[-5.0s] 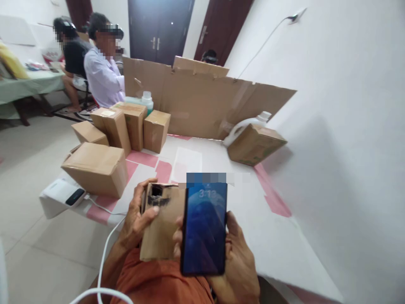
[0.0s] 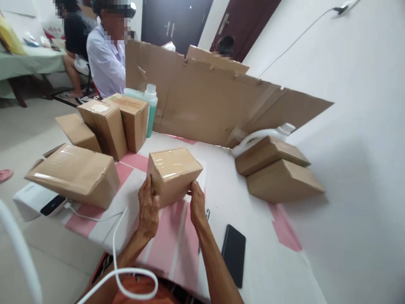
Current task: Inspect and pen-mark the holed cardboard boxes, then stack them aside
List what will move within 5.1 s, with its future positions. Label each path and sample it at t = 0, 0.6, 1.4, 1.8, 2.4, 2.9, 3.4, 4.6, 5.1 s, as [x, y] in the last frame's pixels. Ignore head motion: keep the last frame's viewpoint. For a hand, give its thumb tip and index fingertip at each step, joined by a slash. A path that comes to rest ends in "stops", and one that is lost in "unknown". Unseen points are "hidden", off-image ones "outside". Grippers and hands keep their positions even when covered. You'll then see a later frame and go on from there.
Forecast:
pen with black grip: [207, 216] [207, 216] [207, 216] [207, 216] [207, 216] [207, 216] [207, 216] [206, 232] [211, 252]
taped cardboard box with corner hole: [173, 176] [166, 196] [179, 215] [171, 225] [160, 277] [160, 280] [155, 284] [152, 295] [151, 295]
left hand: [155, 195]/[151, 176] [166, 231]/[160, 200] [154, 233]/[145, 202] [150, 229]/[142, 196] [148, 215]/[144, 225] [173, 221]/[170, 210] [176, 221]/[171, 222] [181, 248]/[171, 228] [181, 249]/[170, 229]
right hand: [196, 179]/[187, 188] [187, 201]/[179, 208] [219, 219]/[202, 196] [196, 213]/[194, 192] [194, 222]/[191, 241] [189, 229]/[182, 235] [184, 228]/[180, 235] [197, 231]/[205, 243] [197, 235]/[194, 232]

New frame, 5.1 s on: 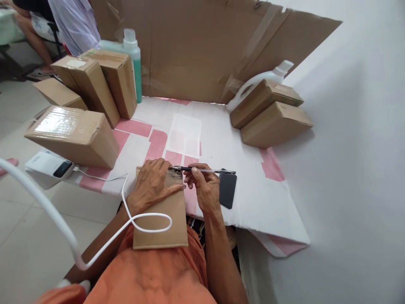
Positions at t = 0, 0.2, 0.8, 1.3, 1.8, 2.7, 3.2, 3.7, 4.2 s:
black smartphone: [228, 190] [228, 190] [228, 190] [228, 190] [227, 186] [207, 177] [191, 194] [205, 186] [221, 186]
pen with black grip: [202, 171] [205, 171] [210, 172] [202, 173] [185, 173] stops
left hand: [181, 184]/[170, 172] [182, 184]/[170, 171] [182, 183]/[170, 170] [179, 179]/[168, 169] [178, 178]/[168, 169] [176, 181]/[169, 172] [169, 177]/[170, 180] [175, 181]/[172, 173] [181, 182]/[172, 171]
right hand: [192, 167]/[190, 167] [190, 168]/[188, 170] [196, 170]/[195, 174] [200, 177]/[201, 178] [216, 190]/[231, 193] [225, 177]/[192, 176] [204, 183]/[175, 187] [217, 181]/[189, 181] [231, 180]/[218, 186]

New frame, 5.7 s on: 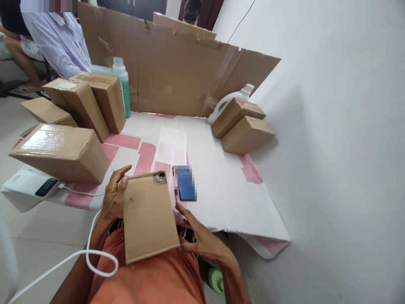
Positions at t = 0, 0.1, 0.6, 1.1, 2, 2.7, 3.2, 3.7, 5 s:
taped cardboard box with corner hole: [149, 216] [149, 218] [161, 174] [149, 156] [262, 161] [256, 140] [251, 145] stops
taped cardboard box with torn corner: [62, 153] [62, 153] [62, 153] [62, 153] [62, 153] [62, 153] [62, 153] [68, 150] [149, 145]
right hand: [178, 247]/[175, 204] [170, 251]/[169, 208] [195, 160]/[183, 160] [158, 174]/[159, 163] [227, 177]/[258, 192] [235, 153]/[253, 165] [164, 147]/[174, 140] unknown

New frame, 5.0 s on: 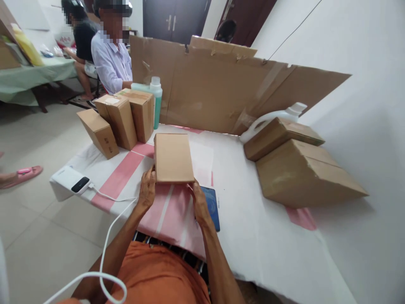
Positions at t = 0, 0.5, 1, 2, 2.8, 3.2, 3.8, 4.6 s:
taped cardboard box with torn corner: [173, 159] [174, 166] [181, 170] [179, 204] [166, 251] [164, 251] [160, 247] [157, 229]
left hand: [153, 171]/[155, 165] [164, 192]/[159, 170] [177, 196]/[176, 175] [164, 174]/[170, 182] [191, 211]/[191, 209] [186, 212]/[188, 209] [183, 210]/[185, 205] [182, 190]/[183, 188]

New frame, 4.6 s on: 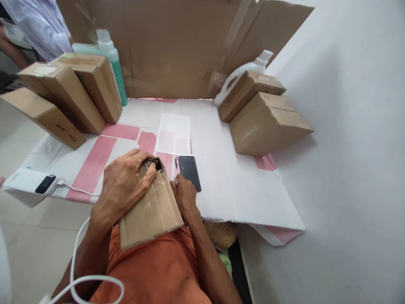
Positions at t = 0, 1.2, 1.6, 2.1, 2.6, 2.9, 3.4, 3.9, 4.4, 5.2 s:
black smartphone: [190, 172] [190, 172] [190, 172] [190, 172] [190, 172] [190, 172] [190, 172] [187, 173] [234, 191] hidden
pen with black grip: [177, 167] [211, 184] [185, 198] [170, 199] [196, 196] [229, 168] [173, 163] [169, 162] stops
taped cardboard box with torn corner: [149, 205] [159, 213] [157, 216] [158, 216] [159, 217] [156, 220] [156, 220] [156, 218] [156, 216] [132, 228]
left hand: [152, 164]/[156, 162] [158, 182]/[157, 167] [157, 188]/[159, 172] [159, 189]/[161, 174] [159, 187]/[161, 174] [156, 189]/[159, 175] [158, 186]/[159, 173] [157, 185]/[159, 172] [157, 185]/[160, 171] [156, 188]/[152, 187]
right hand: [174, 182]/[175, 181] [209, 178]/[205, 175] [188, 183]/[181, 180] [185, 186]/[179, 185] [198, 186]/[195, 194] [203, 160]/[203, 166] [172, 175]/[173, 172] [184, 178]/[194, 175] [227, 187]/[213, 178] [185, 206]/[148, 216]

